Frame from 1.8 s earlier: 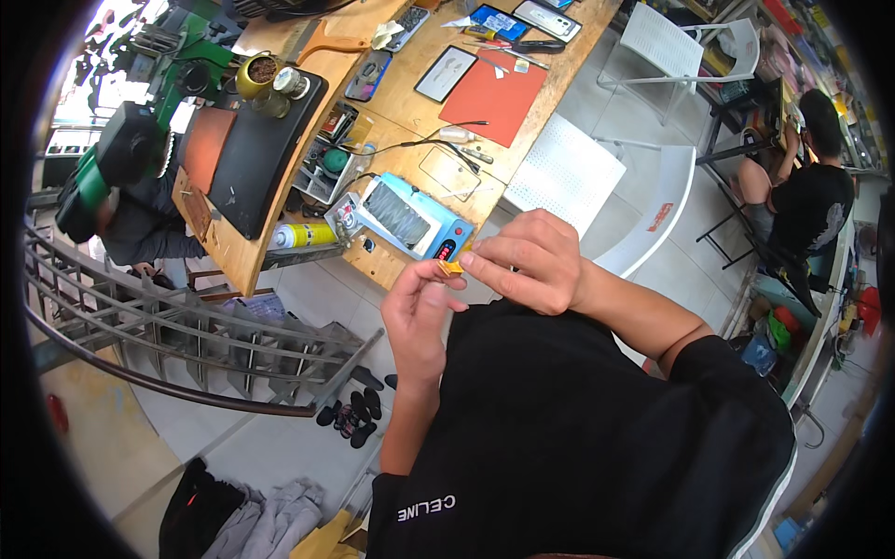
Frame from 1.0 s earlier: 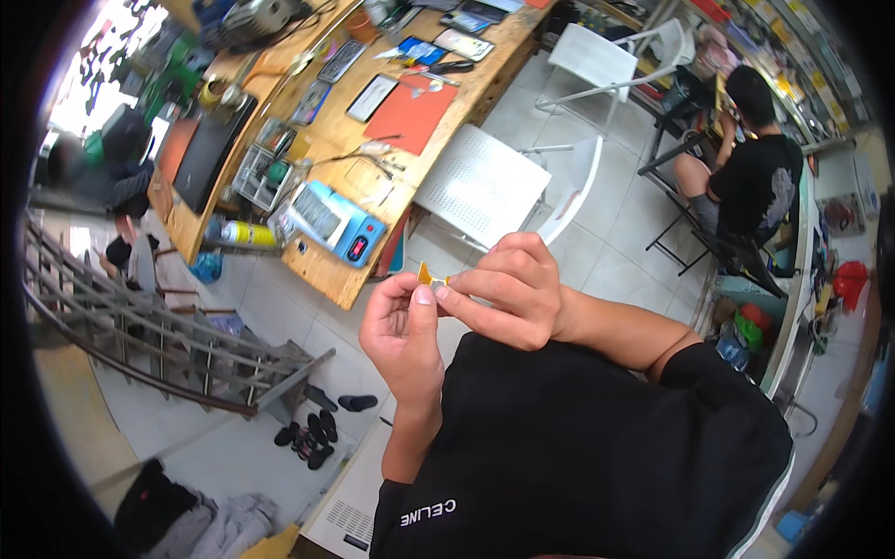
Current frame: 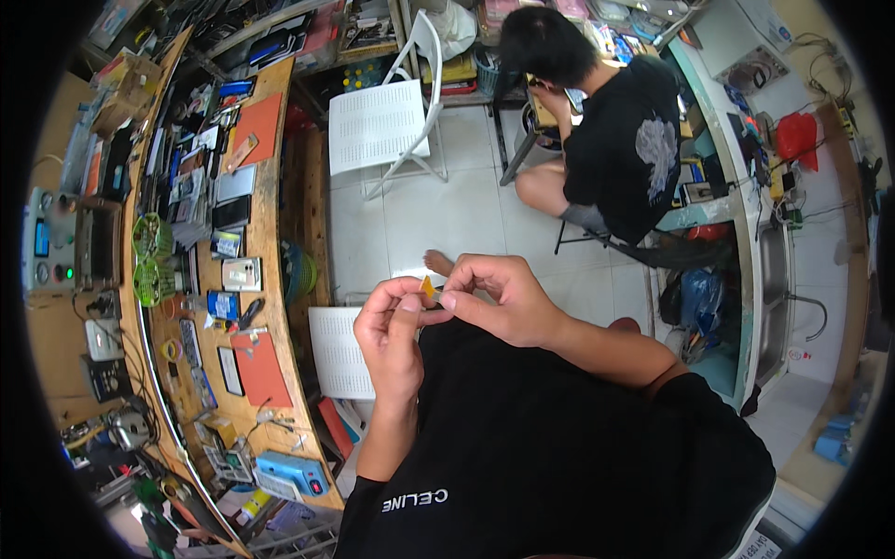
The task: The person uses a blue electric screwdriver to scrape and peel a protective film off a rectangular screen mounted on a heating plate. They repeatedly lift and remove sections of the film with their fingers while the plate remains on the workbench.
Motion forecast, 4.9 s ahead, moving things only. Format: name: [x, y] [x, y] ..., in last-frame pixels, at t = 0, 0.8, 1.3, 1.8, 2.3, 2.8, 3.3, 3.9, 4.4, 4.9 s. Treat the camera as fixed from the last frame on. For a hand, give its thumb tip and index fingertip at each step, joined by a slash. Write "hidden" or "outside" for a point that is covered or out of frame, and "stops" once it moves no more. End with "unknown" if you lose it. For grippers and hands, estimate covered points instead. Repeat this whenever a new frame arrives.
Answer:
small yellow piece of tape: [428, 288] [265, 151] hidden hidden hidden hidden hidden hidden hidden hidden
left hand: [413, 291]/[419, 291] [255, 263]/[261, 259] [255, 268]/[266, 269] [279, 280]/[296, 274] [469, 311]/[471, 304] [540, 360]/[538, 354] [503, 474]/[506, 465] [420, 417]/[425, 408] [424, 409]/[418, 408] [459, 385]/[431, 394]
right hand: [446, 303]/[447, 302] [272, 142]/[277, 147] [221, 145]/[223, 149] [301, 206]/[300, 208] [91, 128]/[68, 180] [198, 537]/outside [448, 457]/[448, 452] [420, 334]/[420, 331] [369, 213]/[370, 215] [245, 97]/[244, 89]

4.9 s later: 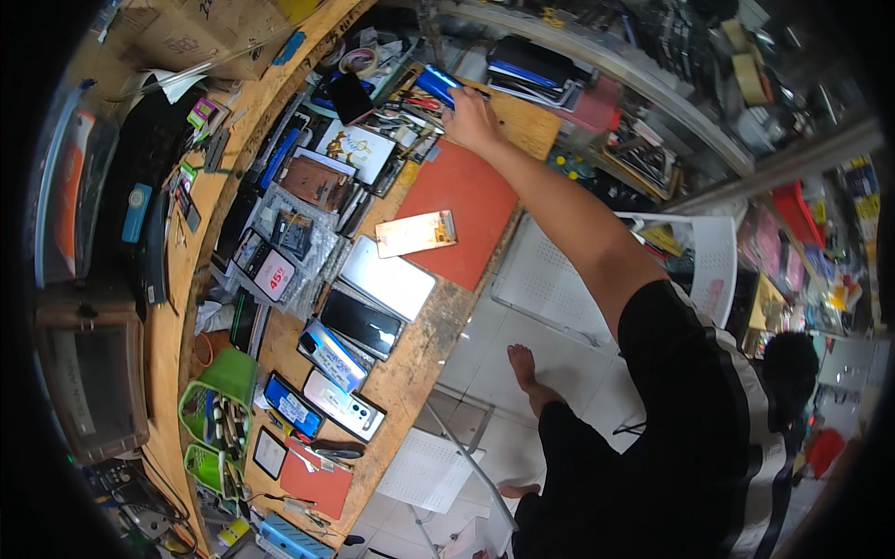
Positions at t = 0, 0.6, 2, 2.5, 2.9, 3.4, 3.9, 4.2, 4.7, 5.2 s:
blue electric screwdriver: [438, 85] [499, 240] outside outside outside stops
left hand: [492, 535]/[461, 527] [503, 539]/outside outside outside [259, 527]/[257, 520] [266, 534]/[272, 530] stops
right hand: [450, 110]/[453, 94] [503, 203]/[501, 218] outside outside outside outside/[282, 550] outside/[286, 548] outside/[288, 550] outside/[284, 547] outside/[289, 549]

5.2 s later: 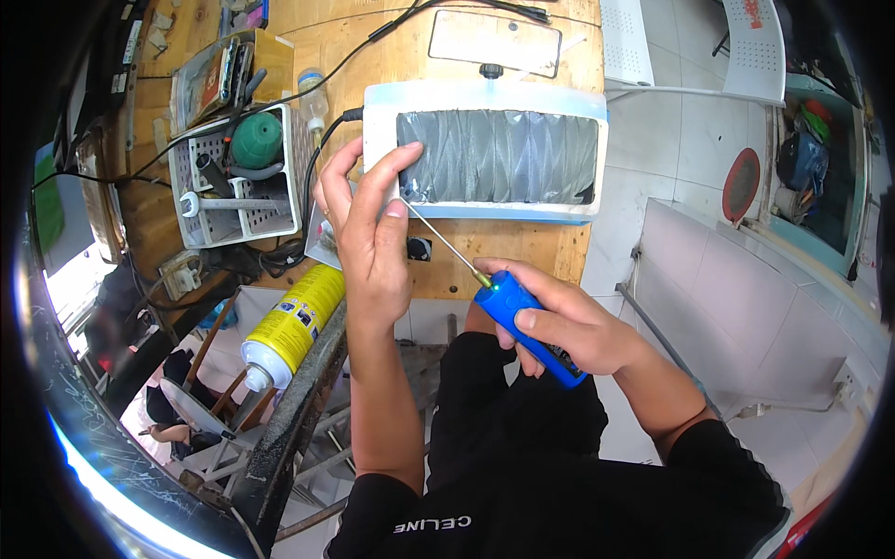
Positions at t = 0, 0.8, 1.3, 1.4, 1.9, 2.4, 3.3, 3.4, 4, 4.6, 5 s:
blue electric screwdriver: [519, 319] [513, 315] [520, 312] [513, 318] [508, 321] [508, 320] [502, 327] [502, 328] [514, 315] [526, 302] [535, 296]
left hand: [399, 208]/[408, 151] [398, 201]/[409, 151] [402, 184]/[409, 152] [398, 176]/[406, 148] [406, 177]/[403, 151] [414, 185]/[403, 153] [399, 168]/[401, 145] [396, 170]/[399, 143] [394, 204]/[403, 145] stops
right hand: [517, 313]/[482, 270] [513, 314]/[480, 269] [517, 308]/[484, 262] [508, 316]/[478, 272] [505, 320]/[476, 275] [506, 319]/[479, 271] [499, 327]/[476, 278] [500, 330]/[475, 279] [511, 312]/[488, 262] [522, 301]/[489, 257] [529, 290]/[496, 250]

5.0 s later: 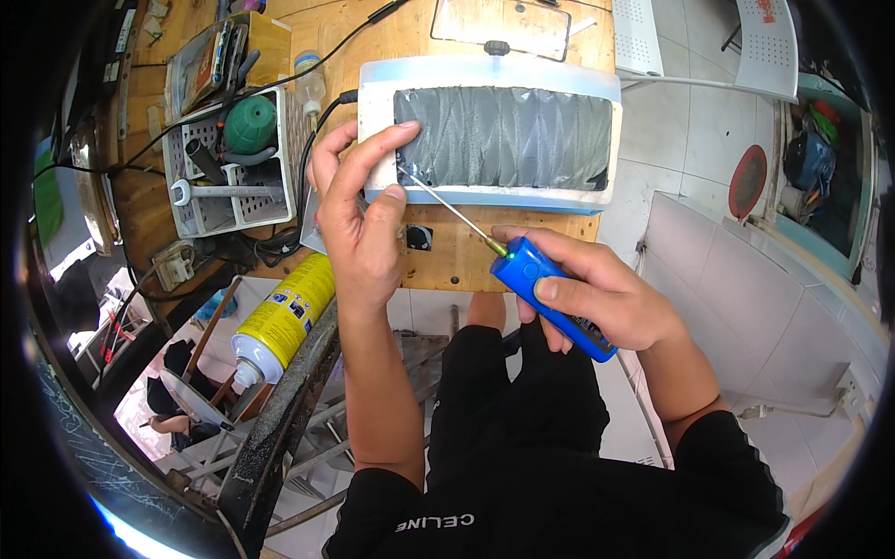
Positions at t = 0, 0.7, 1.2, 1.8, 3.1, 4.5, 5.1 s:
blue electric screwdriver: [541, 289] [522, 296] [513, 300] [516, 293] [534, 297] [510, 283] [493, 304]
left hand: [398, 194]/[408, 132] [392, 155]/[405, 127] [392, 148]/[402, 123] [395, 148]/[400, 126] [392, 165]/[404, 110] [393, 145]/[402, 108] [405, 136]/[398, 107]
right hand: [535, 283]/[500, 240] [515, 293]/[488, 247] [507, 292]/[481, 248] [511, 283]/[479, 246] [536, 275]/[494, 244] [507, 275]/[476, 222] [492, 303]/[469, 247]

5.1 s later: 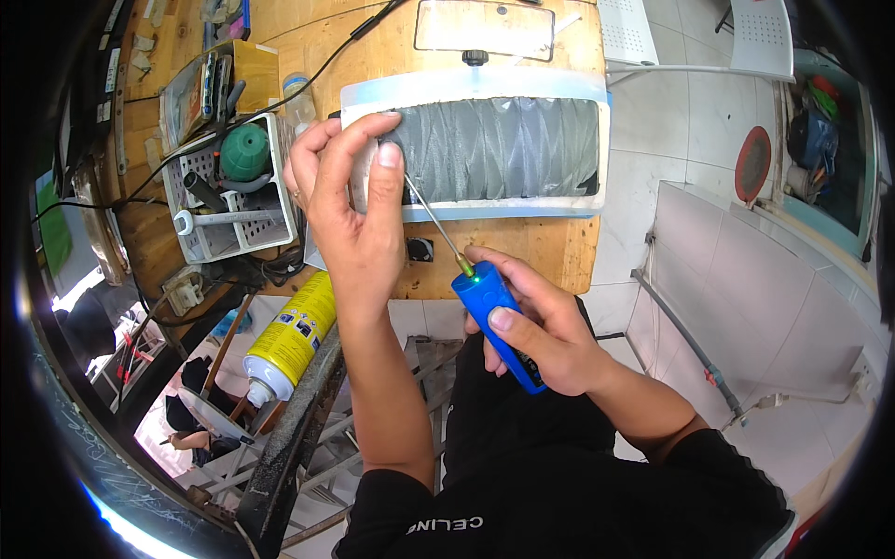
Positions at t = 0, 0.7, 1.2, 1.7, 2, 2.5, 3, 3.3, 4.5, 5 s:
blue electric screwdriver: [494, 313] [490, 318] [488, 318] [488, 330] [492, 329] stops
left hand: [394, 153]/[385, 125] [395, 143]/[383, 119] [402, 158]/[388, 126] [405, 173]/[387, 125] [407, 182]/[389, 129] [410, 183]/[398, 128] [393, 183]/[400, 129] [395, 184]/[400, 130] [389, 176]/[391, 129] [404, 178]/[388, 132]
right hand: [491, 313]/[468, 257] [486, 317]/[467, 258] [486, 320]/[469, 257] [485, 337]/[472, 275] [489, 338]/[478, 271] [493, 338]/[480, 277] [497, 340]/[487, 274] [496, 341]/[485, 278] [490, 333]/[479, 267] [498, 339]/[489, 272]

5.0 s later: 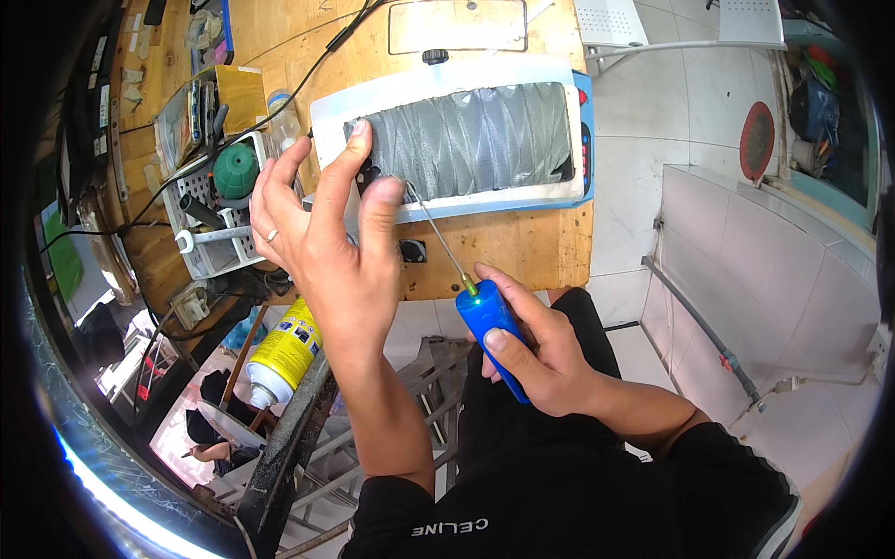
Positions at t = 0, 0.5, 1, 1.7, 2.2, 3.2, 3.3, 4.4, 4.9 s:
blue electric screwdriver: [491, 328] [498, 335] [509, 333] [515, 333] [521, 328] [539, 331] [545, 330] [543, 359] [503, 308]
left hand: [383, 183]/[363, 139] [384, 188]/[365, 139] [404, 188]/[375, 143] [408, 182]/[370, 155] [415, 187]/[382, 156] [409, 187]/[377, 165] [414, 184]/[378, 171] [311, 300]/[330, 293] [372, 202]/[356, 177]
right hand: [489, 336]/[480, 269] [497, 346]/[487, 277] [507, 345]/[500, 277] [511, 346]/[499, 277] [519, 341]/[509, 273] [539, 344]/[526, 274] [543, 342]/[530, 273] [553, 378]/[508, 306] [500, 311]/[471, 258]

